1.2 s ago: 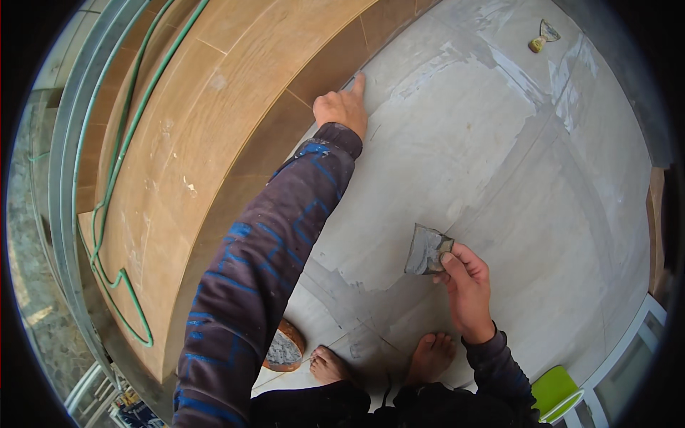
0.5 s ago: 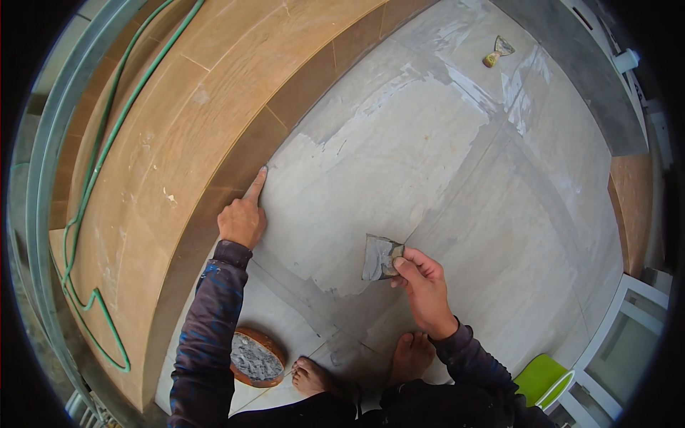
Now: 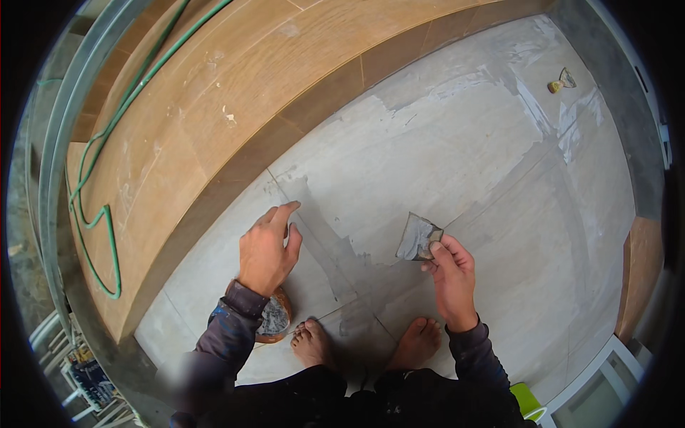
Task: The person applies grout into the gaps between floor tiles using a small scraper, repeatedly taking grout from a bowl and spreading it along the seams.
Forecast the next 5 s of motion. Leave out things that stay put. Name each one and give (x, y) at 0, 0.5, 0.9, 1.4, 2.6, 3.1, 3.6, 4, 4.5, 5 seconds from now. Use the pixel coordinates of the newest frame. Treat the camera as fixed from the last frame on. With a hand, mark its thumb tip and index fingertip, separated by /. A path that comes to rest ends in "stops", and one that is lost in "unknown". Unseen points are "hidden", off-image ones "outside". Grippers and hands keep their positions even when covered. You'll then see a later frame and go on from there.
small grout-covered scraper: (418, 239) (390, 247) (399, 250) (423, 243) (439, 198) (427, 58) (383, 84) (322, 124) (370, 105) (273, 169)
left hand: (289, 232)/(291, 210) (281, 327)/(278, 315) (274, 309)/(271, 299) (344, 125)/(359, 100) (319, 144)/(337, 110) (311, 187)/(315, 155) (297, 226)/(297, 194) (299, 234)/(301, 202) (294, 259)/(292, 231) (276, 257)/(274, 228)
right hand: (437, 244)/(427, 235) (409, 252)/(398, 245) (417, 257)/(406, 247) (440, 249)/(431, 242) (451, 198)/(443, 189) (428, 65)/(430, 56) (388, 92)/(387, 82) (322, 139)/(321, 131) (367, 115)/(368, 103) (278, 185)/(276, 177)

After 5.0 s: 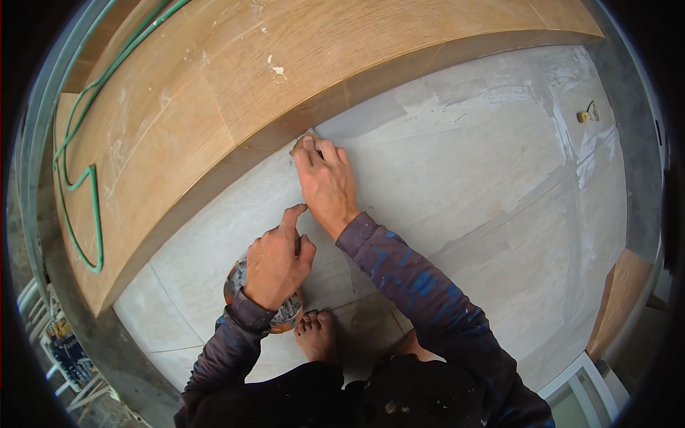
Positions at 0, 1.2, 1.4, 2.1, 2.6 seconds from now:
small grout-covered scraper: (304, 141) (398, 100) (337, 120) (398, 87) (462, 112)
left hand: (298, 243)/(298, 209) (266, 263)/(260, 234) (262, 262)/(256, 235) (264, 261)/(260, 234) (266, 269)/(261, 242)
right hand: (307, 161)/(306, 151) (397, 113)/(399, 100) (339, 135)/(339, 126) (402, 100)/(404, 89) (452, 121)/(458, 108)

